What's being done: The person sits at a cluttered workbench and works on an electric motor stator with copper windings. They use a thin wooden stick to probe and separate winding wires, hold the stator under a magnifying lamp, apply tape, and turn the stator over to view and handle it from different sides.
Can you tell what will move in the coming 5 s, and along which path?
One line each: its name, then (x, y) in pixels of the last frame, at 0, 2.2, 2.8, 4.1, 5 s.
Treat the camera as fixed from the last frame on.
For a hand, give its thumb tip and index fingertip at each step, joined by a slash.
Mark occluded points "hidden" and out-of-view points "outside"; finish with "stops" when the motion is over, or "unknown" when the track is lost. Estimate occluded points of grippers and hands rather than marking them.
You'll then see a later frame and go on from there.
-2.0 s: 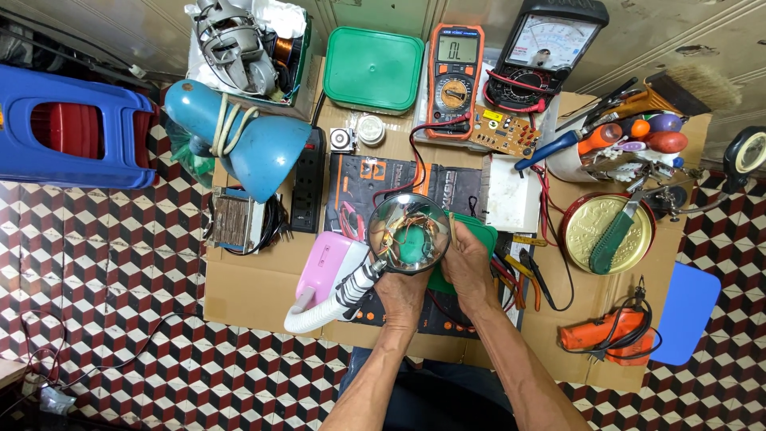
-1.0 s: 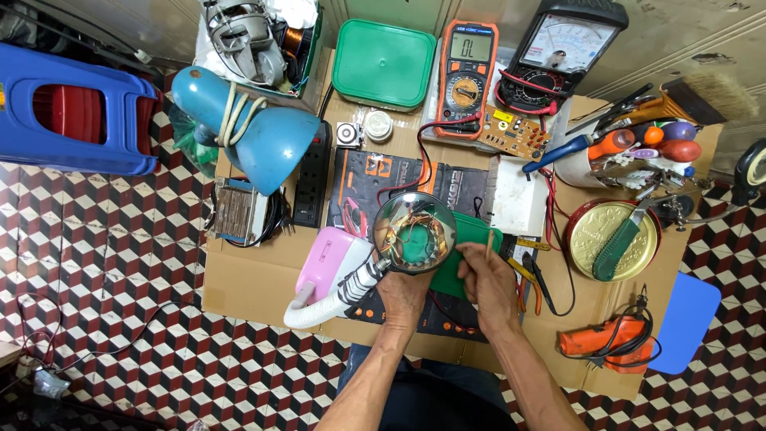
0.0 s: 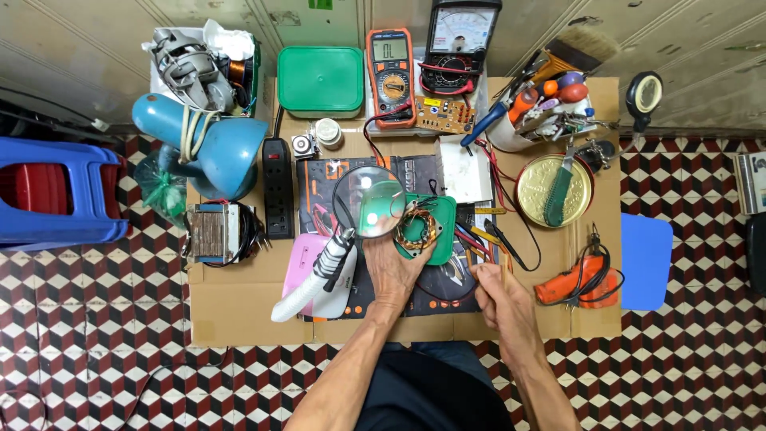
thin wooden stick: (504, 268) hidden (501, 221) (469, 212) (479, 217)
left hand: (432, 244)/(399, 212) (440, 247)/(397, 221) (441, 242)/(398, 225) stops
right hand: (488, 272)/(472, 272) outside/(756, 221) (511, 232)/(489, 209) (452, 215)/(441, 216) (459, 214)/(455, 217)

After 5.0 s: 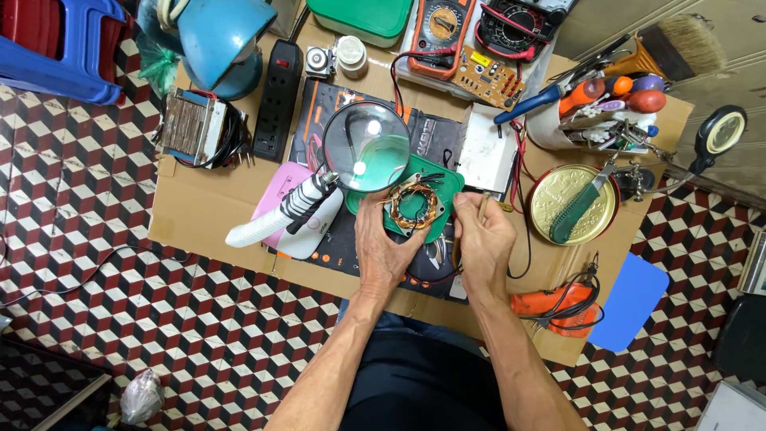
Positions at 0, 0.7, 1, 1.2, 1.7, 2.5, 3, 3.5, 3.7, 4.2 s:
thin wooden stick: (482, 210) (466, 200) (466, 193) (467, 190) (460, 207) (468, 199) (463, 200) (459, 202) (460, 203) (454, 207)
left hand: (428, 227)/(391, 190) (408, 250)/(380, 221) (426, 230)/(401, 202) (416, 218)/(403, 203) (408, 205)/(401, 199) (408, 200)/(400, 193) (406, 200)/(400, 192) (402, 199)/(395, 190) stops
right hand: (462, 198)/(457, 200) (439, 196)/(436, 195) (439, 191)/(436, 195) (438, 190)/(434, 193) (437, 203)/(431, 200) (443, 196)/(445, 197) (440, 197)/(444, 194) (442, 200)/(445, 192) (443, 200)/(444, 192) (438, 202)/(439, 195)

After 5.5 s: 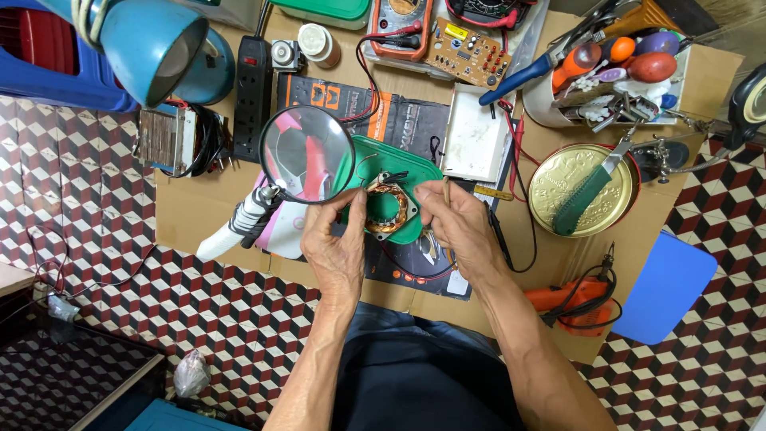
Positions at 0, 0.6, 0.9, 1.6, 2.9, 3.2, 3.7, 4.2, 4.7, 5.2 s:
thin wooden stick: (446, 193) (445, 196) (447, 196) (451, 195) (437, 220) (429, 229) (454, 211) (452, 197) stops
left hand: (360, 199)/(355, 191) (361, 199)/(354, 189) (362, 197)/(354, 185) (398, 245)/(392, 227) (400, 206)/(410, 199) (398, 206)/(410, 203) (397, 207)/(411, 203) (399, 213)/(403, 202) (391, 246)/(325, 215) (405, 234)/(348, 176)
right hand: (424, 193)/(417, 192) (416, 201)/(412, 203) (417, 201)/(414, 204) (427, 196)/(421, 195) (416, 211)/(417, 210) (412, 217)/(418, 211) (429, 205)/(428, 205) (428, 201)/(428, 186) (419, 200)/(419, 193) (426, 198)/(426, 192)

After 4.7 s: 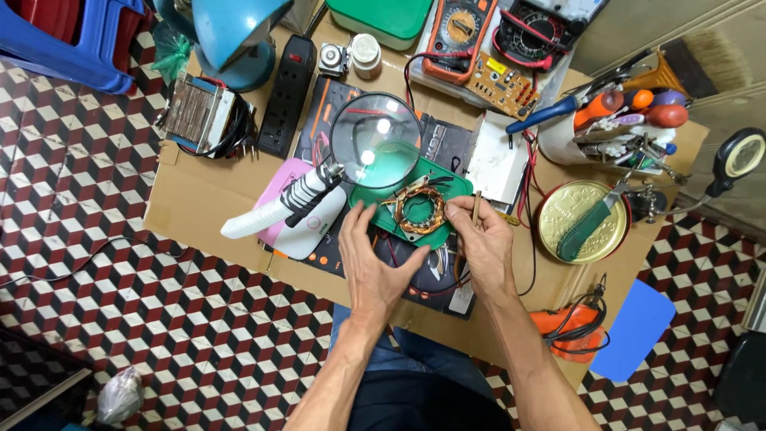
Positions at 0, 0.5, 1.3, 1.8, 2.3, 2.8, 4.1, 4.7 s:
motor stator with copper windings: (419, 210) (421, 209) (419, 218) (490, 295) (545, 342) (516, 383) (491, 328) (486, 324)
thin wooden stick: (476, 208) (480, 206) (479, 211) (628, 304) (686, 349) (731, 390) (687, 333) (686, 333)
left hand: (422, 249)/(368, 208) (434, 240)/(390, 178) (435, 240)/(395, 195) (521, 329)/(458, 258) (590, 400)/(500, 273) (555, 427)/(473, 297) (542, 399)/(446, 244) (536, 387)/(442, 234)
right hand: (452, 209)/(450, 205) (457, 209)/(456, 205) (464, 214)/(457, 208) (639, 298)/(588, 280) (683, 356)/(629, 305) (654, 347)/(627, 313) (611, 291)/(604, 277) (599, 286)/(596, 269)

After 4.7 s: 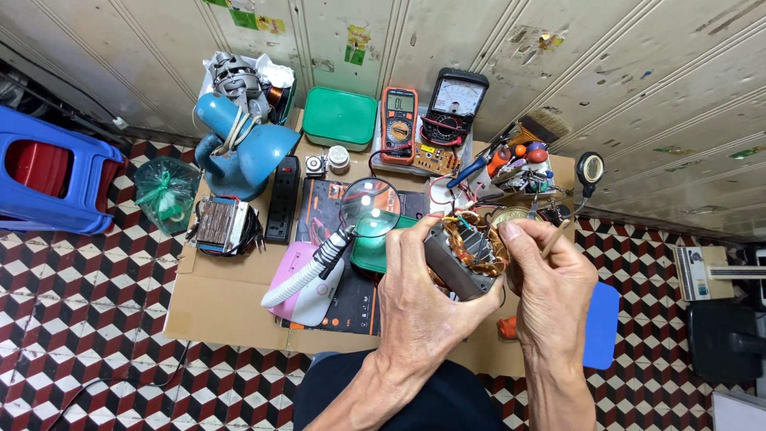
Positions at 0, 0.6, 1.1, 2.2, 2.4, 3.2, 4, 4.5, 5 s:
motor stator with copper windings: (467, 253) (469, 252) (470, 249) (463, 259) (464, 261) (457, 258) (459, 258) (456, 257) (451, 257)
thin wooden stick: (554, 238) (557, 236) (557, 233) hidden hidden (500, 261) (499, 257) hidden hidden
left hand: (500, 279)/(433, 213) (499, 281)/(434, 213) (502, 280)/(439, 211) (475, 314)/(446, 220) (474, 315)/(453, 219) (454, 303)/(434, 254) (445, 267)/(447, 254) (448, 266)/(450, 264) (444, 265)/(447, 261)
right hand: (512, 231)/(508, 226) (514, 230)/(511, 226) (516, 225)/(513, 221) (518, 256)/(441, 267) (525, 259)/(448, 255) (491, 273)/(466, 260) (491, 265)/(464, 254) (493, 263)/(458, 251) (491, 260)/(454, 250)

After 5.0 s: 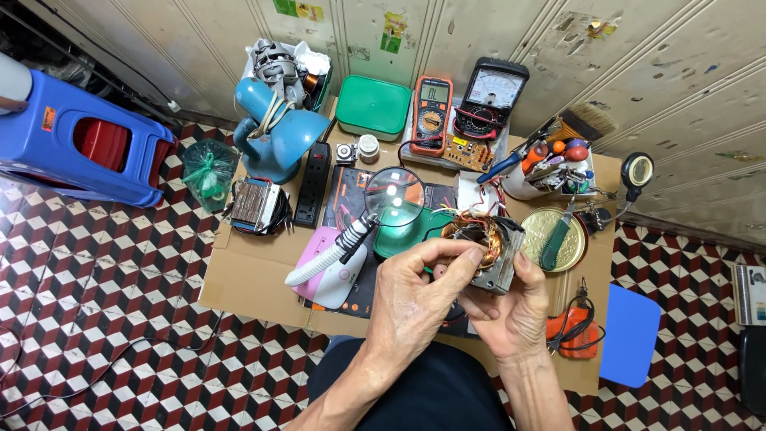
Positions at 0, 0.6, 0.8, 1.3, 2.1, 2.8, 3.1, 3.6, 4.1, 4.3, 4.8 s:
motor stator with copper windings: (482, 250) (482, 253) (480, 254) (477, 254) (489, 264) (497, 274) (493, 273) (493, 270) (501, 272) stops
left hand: (474, 256)/(478, 253) (471, 251)/(468, 251) (465, 251)/(463, 255) (459, 248)/(458, 253) (487, 269)/(488, 267) (506, 302)/(504, 283) (502, 294)/(501, 280) (495, 280)/(492, 282) (499, 287)/(495, 289) (501, 292)/(495, 292) (503, 300)/(499, 294)
right hand: (524, 256)/(486, 244) (510, 259)/(483, 249) (506, 259)/(481, 250) (503, 259)/(481, 256) (531, 265)/(492, 242) (545, 272)/(495, 243) (541, 271)/(503, 245) (535, 271)/(494, 246) (542, 274)/(506, 253) (545, 276)/(503, 257) (539, 277)/(488, 256)

